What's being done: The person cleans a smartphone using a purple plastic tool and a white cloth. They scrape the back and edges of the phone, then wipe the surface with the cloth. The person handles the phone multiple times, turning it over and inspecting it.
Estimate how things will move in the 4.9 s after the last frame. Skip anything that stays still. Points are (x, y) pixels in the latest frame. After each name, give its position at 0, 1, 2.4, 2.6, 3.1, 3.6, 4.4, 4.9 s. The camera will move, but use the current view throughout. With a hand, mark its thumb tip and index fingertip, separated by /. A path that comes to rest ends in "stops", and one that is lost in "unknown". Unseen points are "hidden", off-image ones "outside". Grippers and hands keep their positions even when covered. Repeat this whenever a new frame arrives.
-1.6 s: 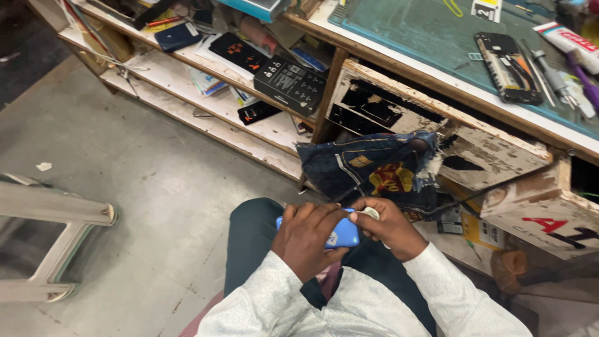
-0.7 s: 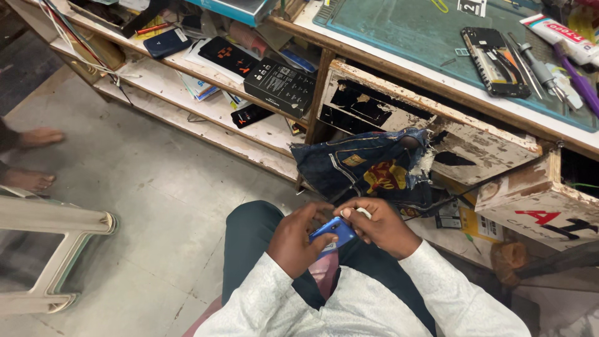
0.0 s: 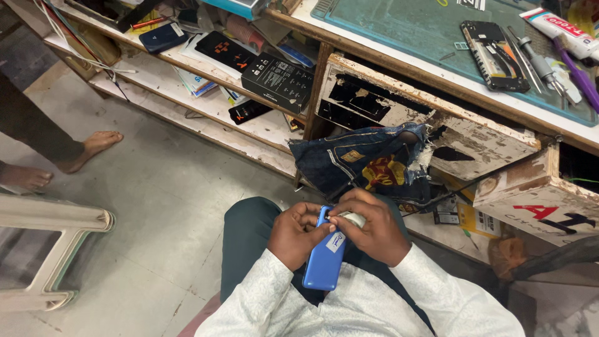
blue phone back cover: (326, 253) (322, 253) (324, 242) (322, 241) (321, 237) (321, 237) (307, 228) (317, 237)
white cloth: (352, 220) (353, 218) (360, 206) (357, 215) (360, 212) (359, 212) (359, 209) (363, 207)
left hand: (332, 226)/(327, 214) (332, 230)/(327, 222) (323, 219)/(318, 212) (321, 216)/(316, 209) (320, 214)/(315, 205) (319, 214)/(315, 203) (307, 218)/(323, 193) (299, 207)/(339, 210)
right hand: (333, 221)/(334, 213) (336, 217)/(339, 212) (350, 201)/(350, 201) (349, 204)/(344, 208) (349, 204)/(346, 210) (348, 202)/(346, 209) (347, 204)/(343, 202) (348, 205)/(344, 200)

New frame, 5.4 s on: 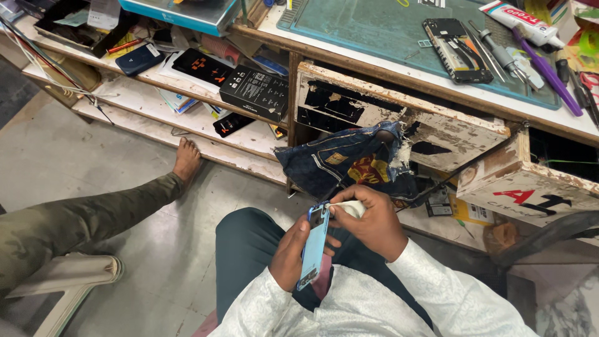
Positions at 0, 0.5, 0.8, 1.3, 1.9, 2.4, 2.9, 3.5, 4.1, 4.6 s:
blue phone back cover: (314, 245) (316, 248) (321, 233) (321, 235) (309, 241) (303, 249) (317, 240) (297, 241) (302, 229) (302, 215)
white cloth: (349, 209) (347, 214) (348, 210) (351, 231) (338, 214) (335, 216) (348, 232) (339, 208) outside hidden
left hand: (302, 221)/(328, 212) (319, 231)/(326, 208) (331, 245)/(322, 204) (340, 261)/(321, 203) (320, 235)/(313, 205) (305, 223)/(318, 219) (329, 257)/(317, 207) (294, 220)/(310, 217) (289, 208)/(315, 219) (292, 204)/(311, 213)
right hand: (332, 208)/(333, 204) (332, 212)/(338, 201) (335, 209)/(343, 198) (337, 209)/(339, 201) (325, 221)/(322, 202) (325, 215)/(323, 203) (329, 213)/(325, 219) (325, 208)/(331, 209) (567, 9)/outside outside

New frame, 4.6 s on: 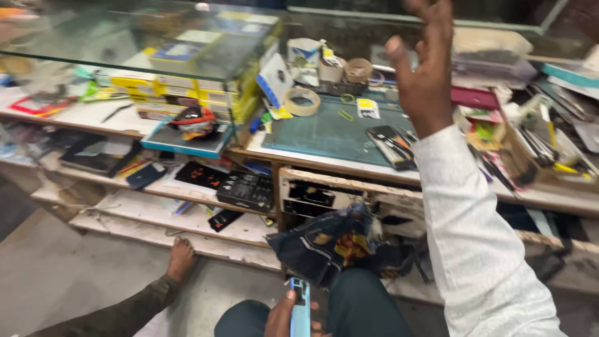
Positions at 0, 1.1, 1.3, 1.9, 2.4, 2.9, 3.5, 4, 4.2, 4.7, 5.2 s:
blue phone back cover: (299, 308) (305, 326) (304, 324) outside (298, 331) (302, 332) (310, 325) (309, 330) (311, 327) outside (319, 333)
black smartphone body: (392, 147) (401, 142) (384, 195) (324, 313) (322, 313) (323, 325) (320, 322) (318, 332) (322, 326) (312, 330) (301, 335)
left hand: (289, 297)/(307, 305) (286, 297)/(315, 299) (279, 296)/(311, 290) (306, 322)/(308, 299) (282, 301)/(303, 296) (285, 297)/(313, 296) (305, 299)/(296, 296) (301, 304)/(296, 293) (307, 315)/(295, 293) (285, 318)/(317, 301) (280, 321)/(318, 305)
right hand: (393, 57)/(418, 21) (402, 162)/(421, 143) (390, 219)/(396, 194) outside/(337, 303) outside/(329, 299) (329, 335)/(331, 307) (325, 336)/(321, 312) outside/(317, 320) outside/(322, 314) outside/(326, 307) outside/(327, 310)

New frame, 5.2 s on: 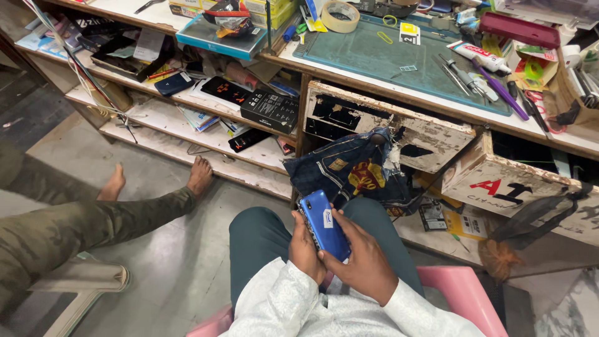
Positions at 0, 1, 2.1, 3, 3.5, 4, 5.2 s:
blue phone back cover: (326, 226) (320, 227) (304, 215) (315, 246) (329, 265) (333, 266) (339, 251)
left hand: (291, 213)/(327, 206) (326, 216)/(308, 194) (296, 200)/(294, 177) (295, 202)/(314, 223) (320, 217)/(324, 237) (331, 222)/(327, 242) (333, 220)/(329, 234)
right hand: (322, 253)/(335, 207) (325, 259)/(323, 219) (334, 239)/(339, 240) (311, 288)/(339, 283) (323, 260)/(345, 274) (336, 248)/(355, 264) (349, 241)/(362, 258)

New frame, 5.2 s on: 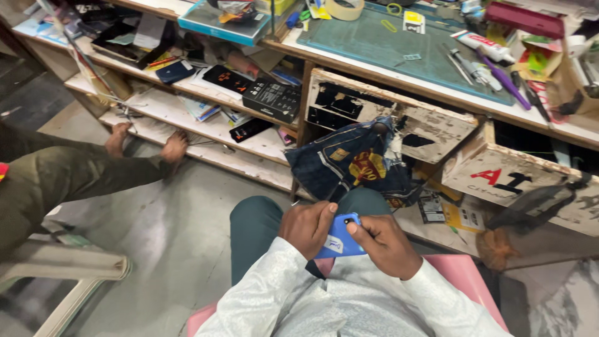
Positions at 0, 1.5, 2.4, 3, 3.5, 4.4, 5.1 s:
blue phone back cover: (339, 237) (342, 217) (321, 223) hidden hidden hidden hidden
black smartphone body: hidden hidden hidden (319, 188) (315, 190) (295, 187) (272, 183)
small SIM card tray: (412, 57) (412, 57) (412, 57) (412, 57) (403, 56) (333, 204) (307, 201)
left hand: (334, 206)/(330, 221) (324, 196)/(323, 196) (320, 198)/(307, 192) (327, 198)/(327, 188) (320, 195)/(317, 182) (313, 191)/(301, 173) (295, 186)/(277, 178)
right hand: (349, 227)/(362, 244) (358, 208)/(351, 222) (326, 266)/(319, 218) (352, 196)/(355, 189) (410, 57)/(409, 48) (333, 203)/(330, 198) (312, 200)/(303, 197)

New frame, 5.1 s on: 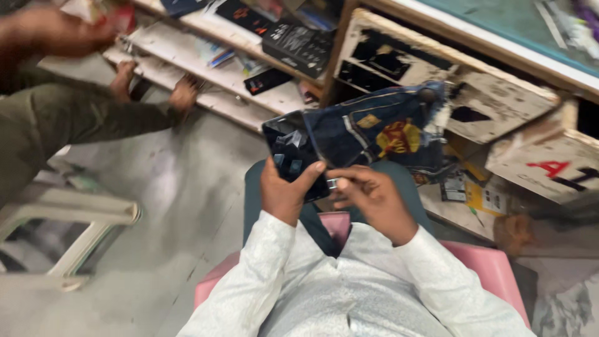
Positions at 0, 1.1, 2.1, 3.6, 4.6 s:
black smartphone body: (296, 156) (280, 150) (285, 148) (287, 149) (301, 148)
small SIM card tray: (333, 183) (322, 167) (322, 165) (325, 167) (335, 170)
left hand: (323, 165)/(302, 151) (300, 148)/(286, 144) (301, 148)/(290, 142) (306, 149)/(294, 142) (320, 153)/(304, 141)
right hand: (339, 184)/(330, 177) (328, 172)/(328, 165) (326, 170)/(327, 164) (329, 171)/(331, 165) (340, 179)/(341, 174)

